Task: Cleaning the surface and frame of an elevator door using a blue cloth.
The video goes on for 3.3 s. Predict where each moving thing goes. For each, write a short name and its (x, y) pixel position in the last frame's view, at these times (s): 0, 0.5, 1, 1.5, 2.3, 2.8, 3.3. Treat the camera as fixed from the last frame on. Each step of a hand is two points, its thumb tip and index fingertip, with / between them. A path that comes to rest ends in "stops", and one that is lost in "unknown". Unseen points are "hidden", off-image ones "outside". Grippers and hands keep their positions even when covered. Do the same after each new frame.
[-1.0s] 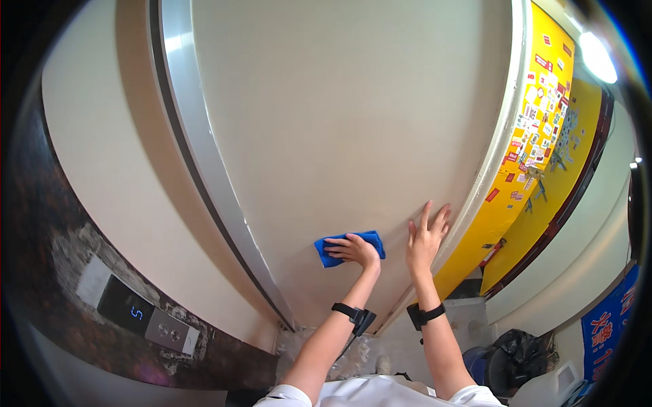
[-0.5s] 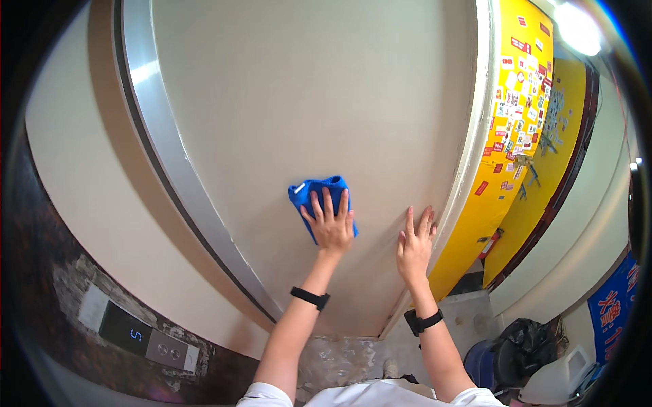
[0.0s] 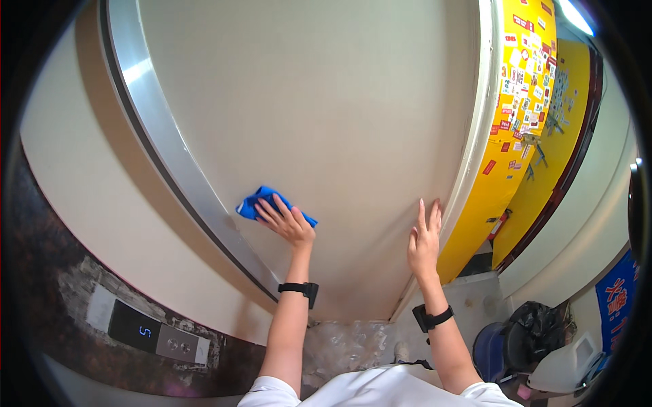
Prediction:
blue cloth: (273, 207) (350, 225) (369, 213) (317, 199) (201, 194) (204, 205) (200, 200)
left hand: (294, 207)/(273, 193) (374, 224)/(345, 214) (367, 233)/(380, 212) (314, 214)/(316, 196) (145, 252)/(135, 233) (74, 299)/(53, 278) (91, 320)/(62, 315)
right hand: (417, 231)/(423, 202) (411, 267)/(421, 241) (386, 284)/(383, 271) (328, 234)/(323, 212) (213, 194)/(203, 183) (218, 211)/(204, 192) (199, 212)/(191, 184)

